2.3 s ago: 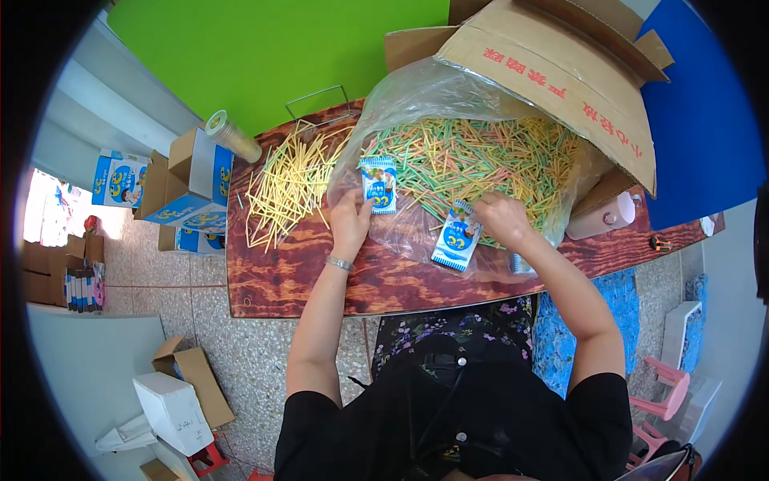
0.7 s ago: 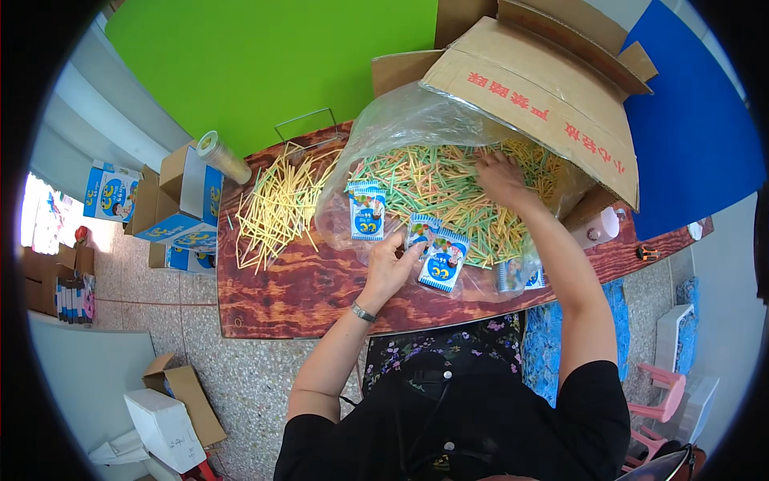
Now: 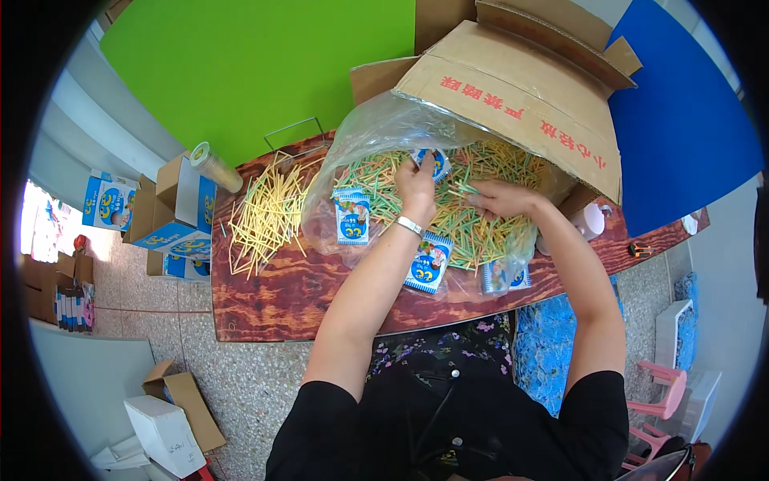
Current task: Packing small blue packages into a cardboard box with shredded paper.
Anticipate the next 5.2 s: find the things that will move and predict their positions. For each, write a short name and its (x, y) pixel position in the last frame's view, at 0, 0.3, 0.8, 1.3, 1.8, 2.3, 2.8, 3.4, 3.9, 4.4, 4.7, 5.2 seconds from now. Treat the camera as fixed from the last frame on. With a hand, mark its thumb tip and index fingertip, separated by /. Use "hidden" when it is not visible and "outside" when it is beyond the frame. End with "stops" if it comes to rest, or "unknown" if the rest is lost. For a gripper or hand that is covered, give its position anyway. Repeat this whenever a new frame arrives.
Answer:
small blue candy packet: (433, 164) (436, 163) (455, 166) (422, 187) (403, 207) (406, 232) (420, 190) (415, 238) (413, 239) (414, 221) (385, 232) (358, 230)
bunch of colored candy sticks: (472, 196) (483, 181) (459, 201) (462, 201) (481, 172) (467, 180) (439, 229) (435, 223) (435, 225) hidden hidden hidden
left hand: (432, 154)/(435, 157) (432, 156)/(435, 158) (447, 155)/(453, 156) (425, 186)/(435, 192) (410, 211)/(406, 217) (415, 239)/(404, 250) (426, 198)/(422, 209) (415, 240)/(405, 238) (412, 244)/(406, 238) (417, 240)/(407, 224) (381, 243)/(375, 239) (355, 238)/(347, 232)
right hand: (470, 202)/(478, 203) (487, 193)/(487, 185) (454, 213)/(455, 215) (451, 204)/(445, 201) (480, 178)/(482, 176) (466, 194)/(467, 185) (444, 241)/(443, 233) (449, 236)/(456, 218) (450, 234)/(459, 215) (440, 226)/(419, 194) (408, 230)/(394, 209) (446, 243)/(450, 232)

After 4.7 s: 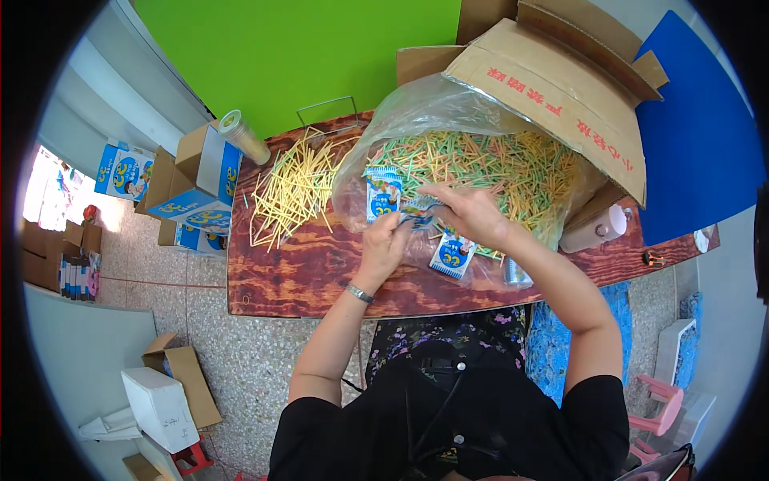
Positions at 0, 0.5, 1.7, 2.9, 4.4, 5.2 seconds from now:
small blue candy packet: (417, 213) (384, 212) stops
small blue candy packet: (454, 251) (455, 244) (448, 234) (458, 155) (459, 189) (459, 226)
bunch of colored candy sticks: hidden hidden hidden (485, 188) (507, 192) (476, 209)
left hand: (410, 224)/(404, 221) (381, 220)/(372, 213) (446, 243)/(432, 249) (458, 150)/(460, 152) (465, 202)/(453, 203) (464, 228)/(457, 232)
right hand: (440, 213)/(428, 191) (471, 231)/(475, 221) (484, 185)/(473, 179) (487, 194)/(481, 203) (510, 208)/(510, 206) (489, 220)/(475, 196)

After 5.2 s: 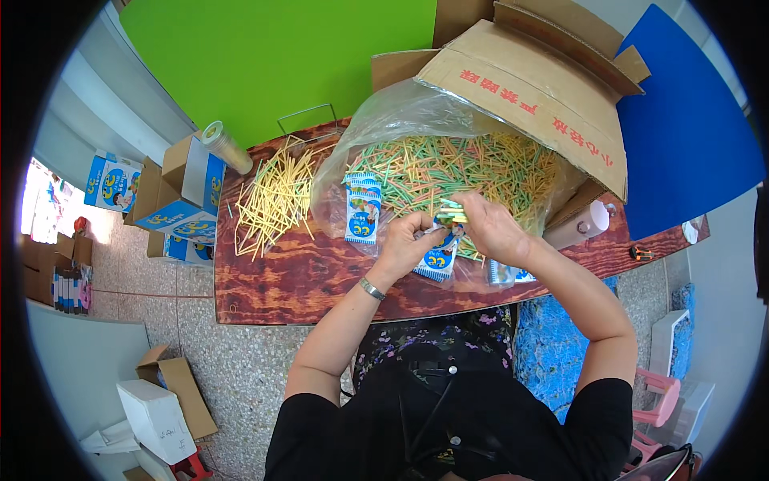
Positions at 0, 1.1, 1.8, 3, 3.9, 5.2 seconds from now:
small blue candy packet: (437, 228) (429, 218) (430, 221) (406, 204) (366, 227) (364, 228)
left hand: (443, 231)/(436, 234) (418, 228)/(414, 219) (416, 230)/(419, 220) (405, 215)/(406, 207) (357, 227)/(345, 216) (422, 255)/(407, 259)
right hand: (467, 222)/(451, 198) (487, 215)/(487, 211) (477, 208)/(476, 200) (435, 204)/(407, 171) (464, 220)/(461, 216) (442, 201)/(439, 195)

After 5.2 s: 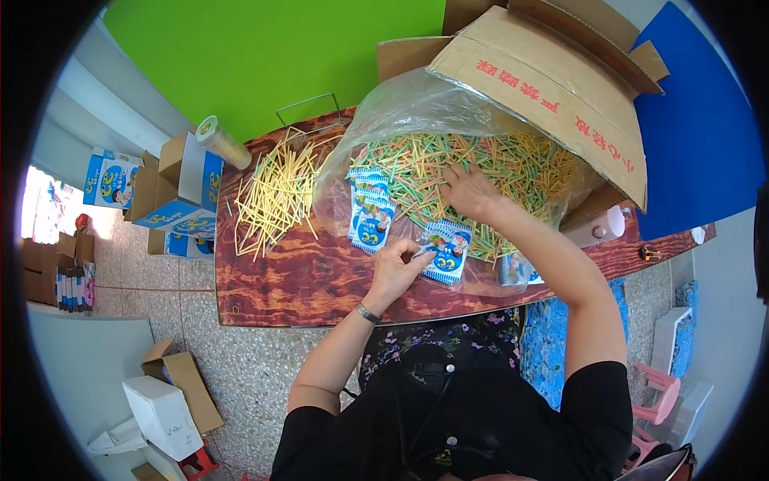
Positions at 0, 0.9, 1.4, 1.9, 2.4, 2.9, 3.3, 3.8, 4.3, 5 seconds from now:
small blue candy packet: (440, 244) (430, 153) (448, 157) (442, 203) (439, 212) (438, 210) (395, 237) (377, 225) (368, 225) (368, 225)
small blue candy packet: (448, 259) (448, 259) (448, 259) (448, 259) (448, 259) (448, 259) (448, 259) (448, 245) (443, 236) (446, 237)
left hand: (432, 255)/(417, 259) (439, 157)/(438, 160) (455, 166)/(449, 173) (436, 216)/(423, 213) (426, 224)/(423, 216) (432, 232)/(423, 207) (387, 247)/(381, 246) (361, 227)/(352, 223) (439, 251)/(431, 234) (437, 246)/(425, 247)
right hand: (453, 197)/(450, 190) (475, 204)/(475, 215) (465, 217)/(461, 225) (490, 217)/(487, 217) (485, 218)/(493, 211) (455, 213)/(443, 188) (422, 233)/(410, 216) (468, 227)/(462, 215) (462, 244)/(454, 232) (468, 157)/(464, 131)

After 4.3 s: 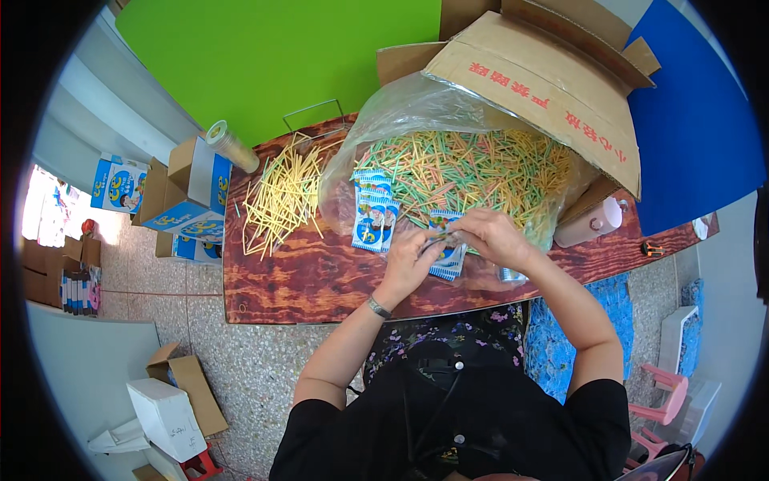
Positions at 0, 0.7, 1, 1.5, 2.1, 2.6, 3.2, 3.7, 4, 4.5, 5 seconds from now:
small blue candy packet: (443, 232) (446, 233) (445, 234) (440, 235) (446, 170) (464, 156) (456, 164) (449, 211) stops
bunch of colored candy sticks: hidden hidden hidden hidden (491, 176) (477, 197) (471, 209) (482, 194) (469, 189) (467, 201) hidden
left hand: (439, 247)/(432, 230) (438, 242)/(426, 244) (432, 246)/(421, 248) (432, 246)/(419, 250) (446, 172)/(445, 179) (466, 149)/(467, 156) (462, 167)/(462, 165) (445, 219)/(437, 212) (446, 222)/(439, 208) stops
right hand: (461, 239)/(454, 228) (467, 158)/(463, 133) (465, 155)/(461, 129) (472, 137)/(470, 122) (491, 183)/(483, 191) (475, 210)/(466, 215) (472, 219)/(466, 230) (494, 207)/(500, 199) (482, 205)/(491, 194) (495, 203)/(495, 197) (482, 200)/(473, 179)

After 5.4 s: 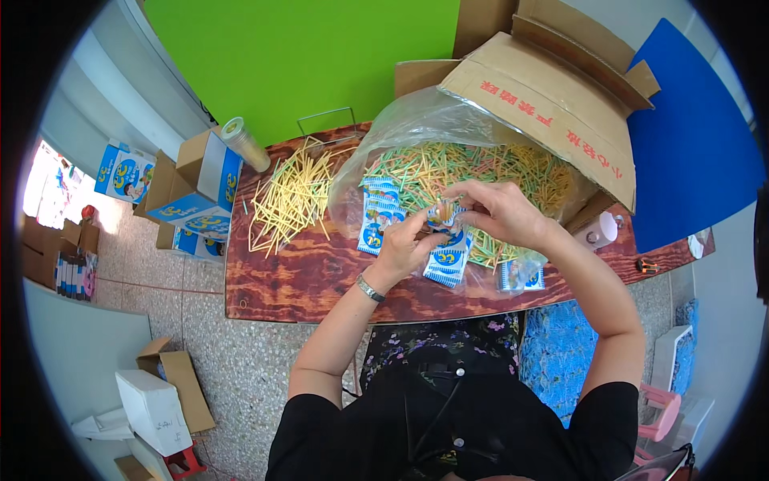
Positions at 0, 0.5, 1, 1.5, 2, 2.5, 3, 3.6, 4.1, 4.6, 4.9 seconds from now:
small blue candy packet: (442, 220) (383, 241) (384, 218) stops
small blue candy packet: (448, 256) (448, 256) (448, 256) (435, 245) (449, 251) (437, 251) (435, 246) (441, 231) (465, 175) (457, 217) (458, 221)
bunch of colored candy sticks: hidden hidden hidden hidden hidden hidden hidden (485, 189) (474, 226) (501, 208) (475, 205)
left hand: (445, 234)/(442, 211) (375, 258)/(370, 249) (392, 242)/(393, 228) (429, 252)/(424, 237) (442, 261)/(431, 265) (432, 255)/(420, 262) (430, 252)/(423, 255) (440, 239)/(429, 248) (467, 189)/(455, 200) (456, 227)/(443, 226) (455, 232)/(442, 226)
right hand: (465, 222)/(453, 198) (404, 226)/(401, 220) (459, 234)/(460, 219) (464, 237)/(459, 227) (455, 252)/(452, 238) (465, 192)/(457, 182) (474, 183)/(470, 177) (488, 190)/(488, 190) (473, 225)/(469, 238) (496, 227)/(495, 216) (485, 224)/(468, 195)

